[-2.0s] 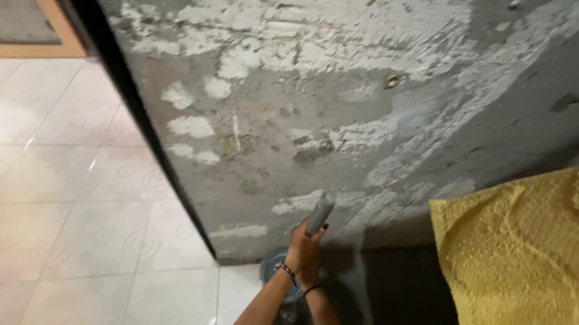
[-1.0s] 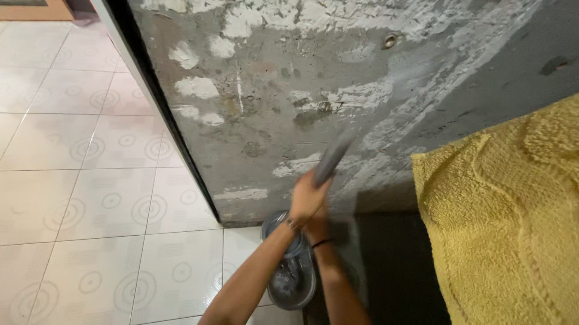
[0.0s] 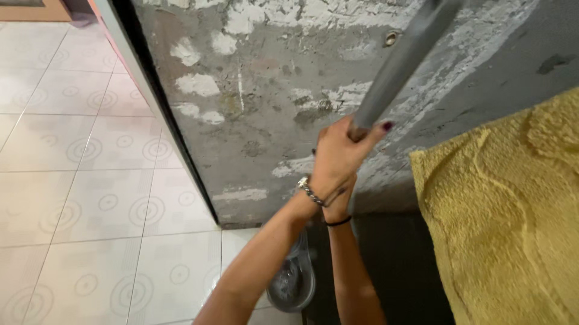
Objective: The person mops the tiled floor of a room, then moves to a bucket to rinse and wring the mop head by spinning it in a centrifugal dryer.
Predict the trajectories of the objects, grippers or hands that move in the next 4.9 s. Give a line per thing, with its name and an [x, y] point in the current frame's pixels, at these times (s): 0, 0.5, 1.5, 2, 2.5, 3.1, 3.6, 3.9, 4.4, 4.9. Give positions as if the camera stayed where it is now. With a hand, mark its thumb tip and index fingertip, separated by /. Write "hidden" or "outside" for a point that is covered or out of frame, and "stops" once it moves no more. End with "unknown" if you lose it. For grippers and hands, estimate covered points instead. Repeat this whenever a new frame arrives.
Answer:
gray spin mop with round head: [364, 120] [315, 189] [334, 159] [325, 190] [355, 142] [363, 129] [313, 195] [366, 141] [340, 175] [328, 152]
left hand: [378, 135]/[358, 144] [325, 195]/[318, 195] [343, 163]/[337, 165] [331, 200]/[325, 201] [363, 152]/[356, 154] [364, 145]/[356, 141] [316, 199]/[315, 198] [366, 160]/[361, 158] [342, 183]/[341, 182] [357, 182]/[337, 143]
right hand: [313, 175]/[324, 169] [297, 204]/[302, 201] [312, 188]/[318, 177] [302, 201]/[310, 194] [316, 174]/[328, 167] [317, 168]/[323, 166] [300, 199]/[304, 198] [322, 185]/[333, 173] [303, 199]/[312, 191] [301, 189]/[304, 176]

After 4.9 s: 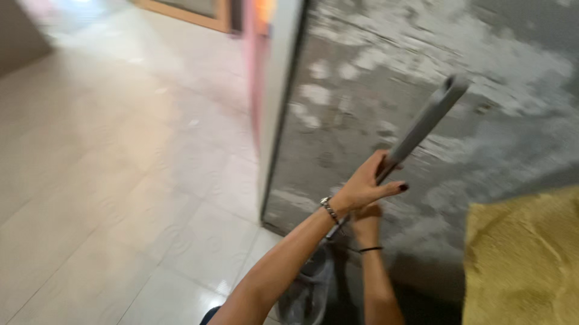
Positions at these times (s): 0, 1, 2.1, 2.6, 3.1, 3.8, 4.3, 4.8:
gray spin mop with round head: [385, 172] [38, 205] [15, 170] [43, 167] [46, 173] outside [12, 176] outside
left hand: [402, 188]/[396, 160] outside [47, 147]/[38, 137] [84, 162]/[79, 158] [121, 173]/[113, 174] [83, 165]/[76, 166] [74, 179]/[71, 178] [62, 192]/[49, 187]
right hand: [350, 200]/[356, 191] [31, 159]/[42, 136] [59, 173]/[61, 163] [70, 159]/[62, 146] [72, 163]/[65, 160] [46, 150]/[43, 148] [28, 180]/[22, 178] outside

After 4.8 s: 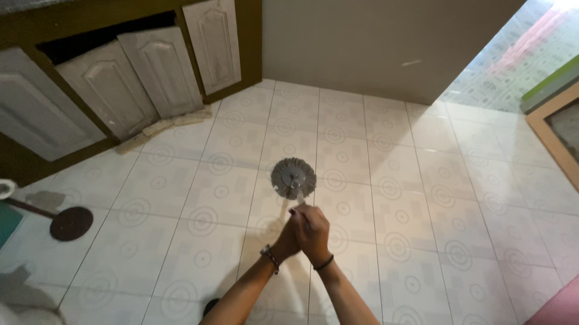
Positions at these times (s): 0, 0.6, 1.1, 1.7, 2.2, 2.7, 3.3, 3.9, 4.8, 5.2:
gray spin mop with round head: [299, 192] [261, 145] [263, 136] [257, 111] [284, 97] [257, 102] [232, 97] [214, 111] [202, 106] [154, 84]
left hand: [316, 226]/[315, 215] [280, 184]/[278, 176] [278, 174]/[279, 167] [277, 153]/[281, 144] [299, 125]/[298, 125] [285, 134]/[285, 132] [248, 139]/[248, 135] [226, 142]/[229, 145] [221, 151]/[222, 147] [175, 128]/[175, 121]
right hand: [295, 212]/[294, 211] [259, 161]/[259, 159] [261, 152]/[262, 149] [256, 124]/[256, 122] [288, 104]/[290, 106] [285, 114]/[282, 117] [233, 113]/[234, 114] [211, 135]/[213, 135] [201, 123]/[202, 128] [144, 95]/[144, 95]

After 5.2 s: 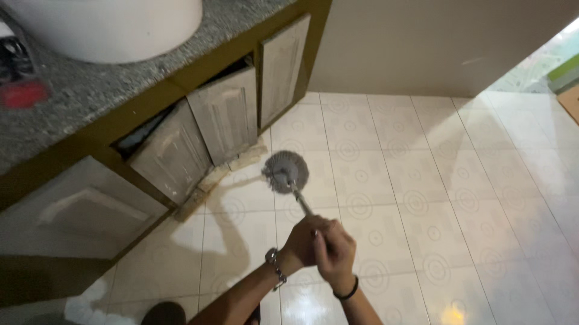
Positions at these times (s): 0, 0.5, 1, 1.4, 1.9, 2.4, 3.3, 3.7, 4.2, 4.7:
gray spin mop with round head: [298, 194] [281, 164] [264, 166] [278, 122] [277, 108] [260, 82] [278, 69] [257, 62] [274, 75] [251, 62]
left hand: [334, 245]/[330, 235] [306, 207]/[305, 205] [280, 207]/[280, 199] [291, 170]/[293, 158] [289, 154]/[289, 138] [257, 121]/[260, 127] [286, 104]/[282, 102] [255, 91]/[268, 93] [275, 110]/[275, 112] [248, 93]/[257, 95]
right hand: [318, 231]/[316, 229] [290, 196]/[290, 194] [255, 200]/[256, 200] [272, 153]/[274, 154] [268, 126]/[271, 133] [230, 86]/[234, 92] [270, 67]/[271, 77] [232, 56]/[233, 61] [253, 82]/[258, 88] [217, 53]/[220, 63]

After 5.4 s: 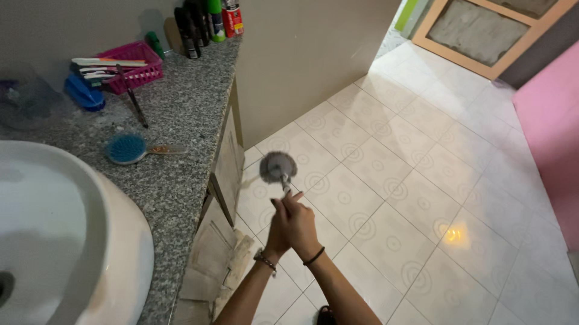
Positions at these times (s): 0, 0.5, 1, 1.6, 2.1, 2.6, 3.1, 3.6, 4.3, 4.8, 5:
gray spin mop with round head: [285, 181] [303, 202] [322, 196] [329, 169] [353, 171] [366, 130] [381, 129] [368, 120] [359, 113] [371, 86] [371, 80]
left hand: [302, 217]/[297, 200] [303, 236]/[306, 225] [309, 219]/[318, 215] [323, 210]/[327, 201] [359, 208]/[358, 202] [367, 167]/[365, 166] [367, 161]/[368, 153] [372, 158]/[372, 154] [366, 154]/[368, 151] [368, 112]/[372, 107] [368, 105]/[370, 110]
right hand: [276, 203]/[281, 205] [277, 246]/[287, 245] [292, 216]/[299, 218] [301, 205]/[307, 204] [350, 185]/[351, 188] [362, 159]/[364, 157] [371, 126]/[376, 128] [358, 154]/[362, 153] [361, 128]/[362, 128] [360, 97]/[362, 95] [360, 83]/[362, 81]

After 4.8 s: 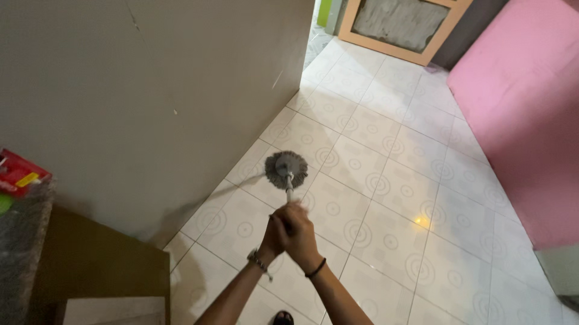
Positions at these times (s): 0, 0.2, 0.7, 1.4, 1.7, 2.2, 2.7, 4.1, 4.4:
gray spin mop with round head: [289, 187] [286, 185] [285, 138] [266, 150] [269, 135] [227, 163] [244, 134] [275, 81] [284, 87]
left hand: [296, 218]/[300, 206] [293, 212]/[297, 214] [302, 179]/[303, 176] [285, 196]/[282, 192] [291, 177]/[290, 171] [252, 213]/[251, 205] [248, 180]/[246, 177] [291, 118]/[290, 110] [288, 133]/[289, 129]
right hand: [275, 220]/[277, 217] [269, 211]/[271, 209] [286, 174]/[286, 169] [258, 177]/[258, 174] [269, 159]/[271, 157] [215, 192]/[215, 190] [206, 151]/[207, 149] [268, 85]/[266, 82] [271, 102]/[271, 99]

